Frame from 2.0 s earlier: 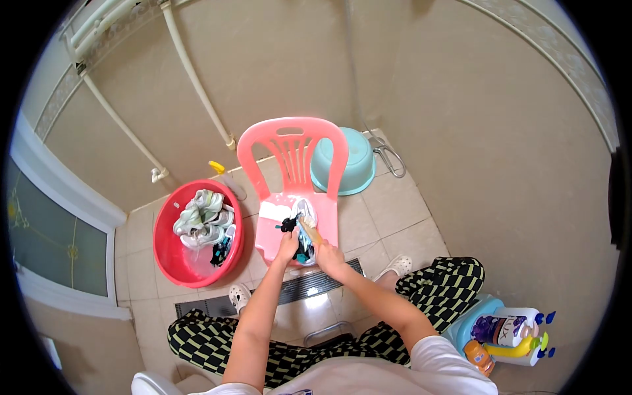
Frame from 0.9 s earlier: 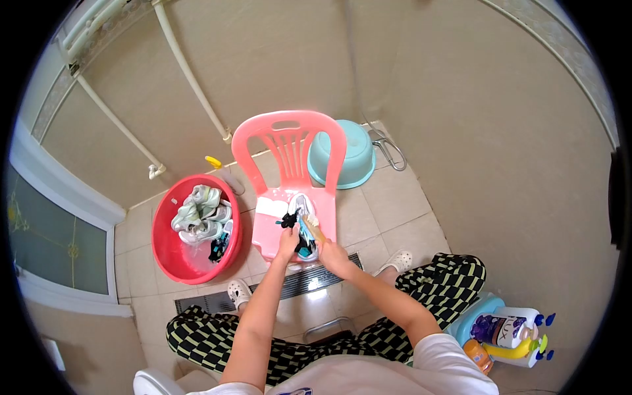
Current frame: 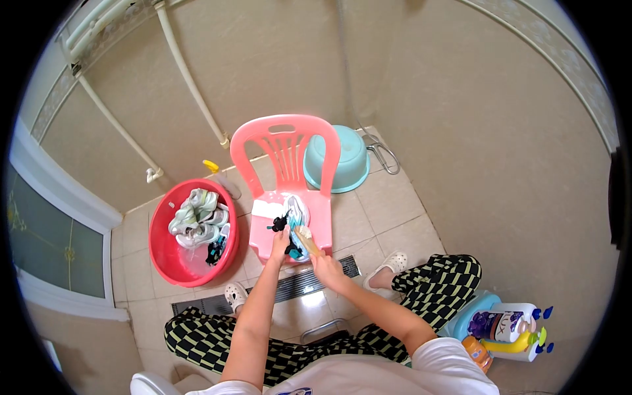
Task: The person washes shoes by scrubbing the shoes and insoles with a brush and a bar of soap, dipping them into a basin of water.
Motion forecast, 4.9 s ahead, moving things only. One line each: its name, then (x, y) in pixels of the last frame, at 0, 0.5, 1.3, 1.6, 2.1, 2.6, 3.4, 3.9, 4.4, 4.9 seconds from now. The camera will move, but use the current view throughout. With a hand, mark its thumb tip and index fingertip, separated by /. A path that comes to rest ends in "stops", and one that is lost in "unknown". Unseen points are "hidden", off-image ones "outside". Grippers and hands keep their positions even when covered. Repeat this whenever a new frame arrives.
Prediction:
wooden scrub brush: (307, 242) (306, 210) (312, 219) (314, 236) (305, 247) (307, 246) (298, 210) (308, 230) (312, 250) (304, 234)
left hand: (287, 226)/(294, 232) (288, 225)/(295, 229) (287, 226)/(295, 229) (282, 228)/(290, 228) (276, 233)/(281, 238) (285, 235)/(276, 244) (286, 232)/(280, 241) (290, 230)/(284, 236) stops
right hand: (312, 255)/(321, 258) (309, 219)/(316, 223) (313, 230)/(316, 239) (316, 249)/(321, 258) (313, 261)/(321, 266) (311, 262)/(321, 265) (301, 224)/(311, 226) (311, 242)/(320, 245) (316, 266)/(326, 271) (307, 250)/(316, 254)

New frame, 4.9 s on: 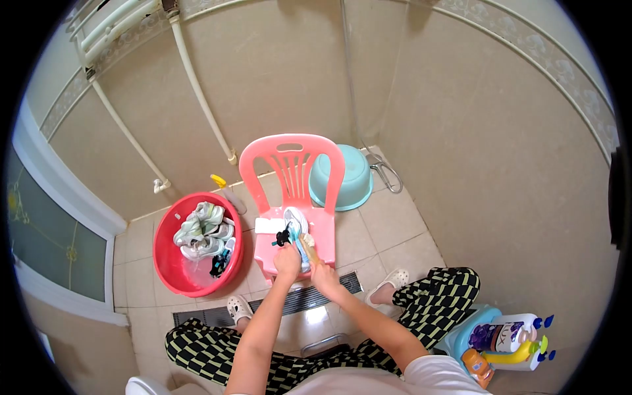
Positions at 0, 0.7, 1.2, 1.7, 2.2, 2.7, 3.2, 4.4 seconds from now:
white, teal and black sneaker: (295, 235) (300, 239) (301, 237) (299, 235) (298, 236) (296, 239) (295, 238) (285, 242)
wooden scrub brush: (308, 249) (305, 215) (309, 231) (313, 259) (307, 247) (302, 224) (317, 255) (289, 226)
left hand: (294, 245)/(288, 251) (301, 244)/(294, 247) (303, 242)/(297, 246) (295, 242)/(291, 248) (294, 244)/(290, 249) (290, 247)/(287, 251) (290, 245)/(287, 251) (282, 253)/(283, 263)
right hand: (311, 264)/(320, 269) (304, 224)/(310, 226) (311, 242)/(317, 249) (317, 276)/(325, 280) (311, 259)/(319, 263) (304, 235)/(312, 239) (319, 268)/(326, 274) (290, 238)/(300, 235)

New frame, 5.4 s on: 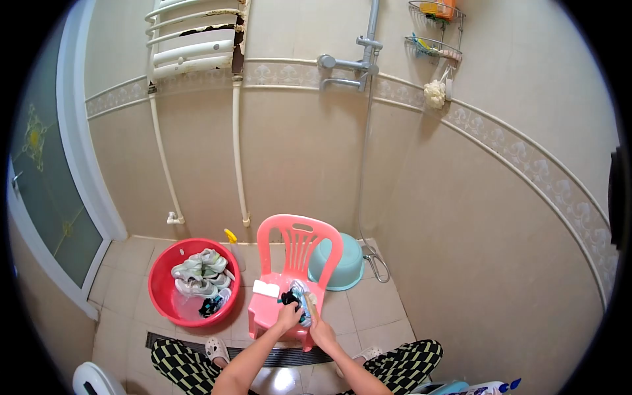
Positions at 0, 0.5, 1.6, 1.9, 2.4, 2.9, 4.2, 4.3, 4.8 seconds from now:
white, teal and black sneaker: (299, 300) (274, 305) (274, 306) (275, 307) (279, 306) (276, 305) (294, 301) stops
wooden scrub brush: (312, 306) (304, 304) (299, 298) (303, 303) (309, 320) (305, 300) stops
left hand: (304, 310)/(297, 309) (293, 304)/(291, 308) (295, 308)/(301, 316) (292, 308)/(299, 314) (291, 307)/(299, 311) (292, 305)/(297, 315) (290, 294)/(299, 292) (297, 294)/(304, 292) (291, 295)/(302, 294)
right hand: (313, 317)/(316, 324) (306, 317)/(309, 322) (301, 306)/(307, 311) (304, 313)/(311, 317) (309, 331)/(316, 337) (305, 309)/(311, 314) (312, 317)/(319, 323) stops

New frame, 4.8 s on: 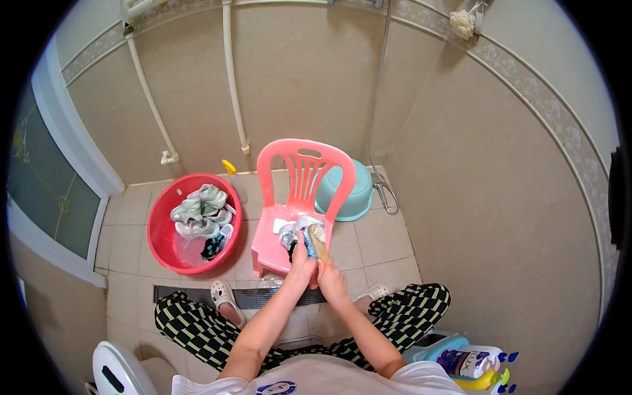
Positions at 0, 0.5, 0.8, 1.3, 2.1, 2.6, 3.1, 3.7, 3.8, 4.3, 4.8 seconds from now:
white, teal and black sneaker: (299, 238) (295, 237) (293, 235) (289, 235) (283, 249) (284, 248) (283, 250) (297, 267) (300, 271) (306, 273) (306, 271)
wooden scrub brush: (317, 242) (315, 219) (314, 213) (312, 238) (320, 247) (322, 249) (320, 260) (309, 260) (307, 259) (300, 233) (310, 258)
left hand: (298, 232)/(310, 230) (299, 230)/(309, 228) (297, 229)/(307, 226) (293, 227)/(301, 226) (308, 248)/(305, 245) (317, 252)/(302, 254) (317, 244)/(305, 246) (290, 231)/(299, 234) (293, 239)/(300, 243) (289, 243)/(298, 245) (283, 243)/(292, 245)
right hand: (320, 261)/(328, 266) (316, 238)/(325, 241) (316, 231)/(324, 235) (316, 257)/(325, 260) (320, 257)/(318, 267) (321, 255)/(320, 269) (317, 269)/(315, 278) (313, 276)/(321, 281) (310, 274)/(319, 277) (303, 246)/(313, 249) (316, 272)/(326, 272)

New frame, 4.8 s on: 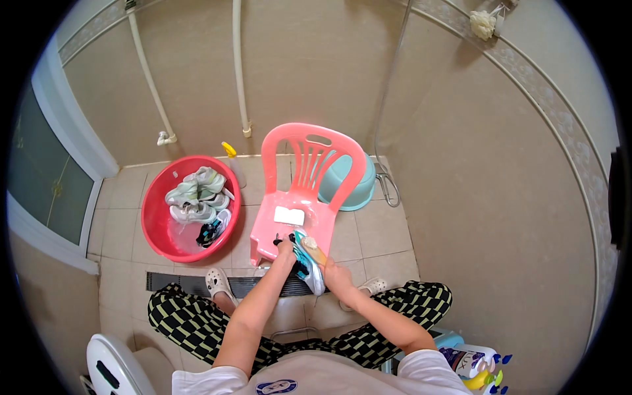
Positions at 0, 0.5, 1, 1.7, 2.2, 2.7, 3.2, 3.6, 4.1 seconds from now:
wooden scrub brush: (314, 251) (317, 252) (307, 228) (323, 251) (321, 258) (307, 232) (302, 231) (323, 253) (318, 251)
right hand: (320, 266)/(330, 266) (324, 269)/(334, 270) (312, 241)/(321, 244) (330, 263)/(339, 266) (329, 270)/(341, 272) (312, 245)/(323, 247) (307, 241)/(318, 243) (330, 267)/(339, 267) (326, 264)/(336, 266)

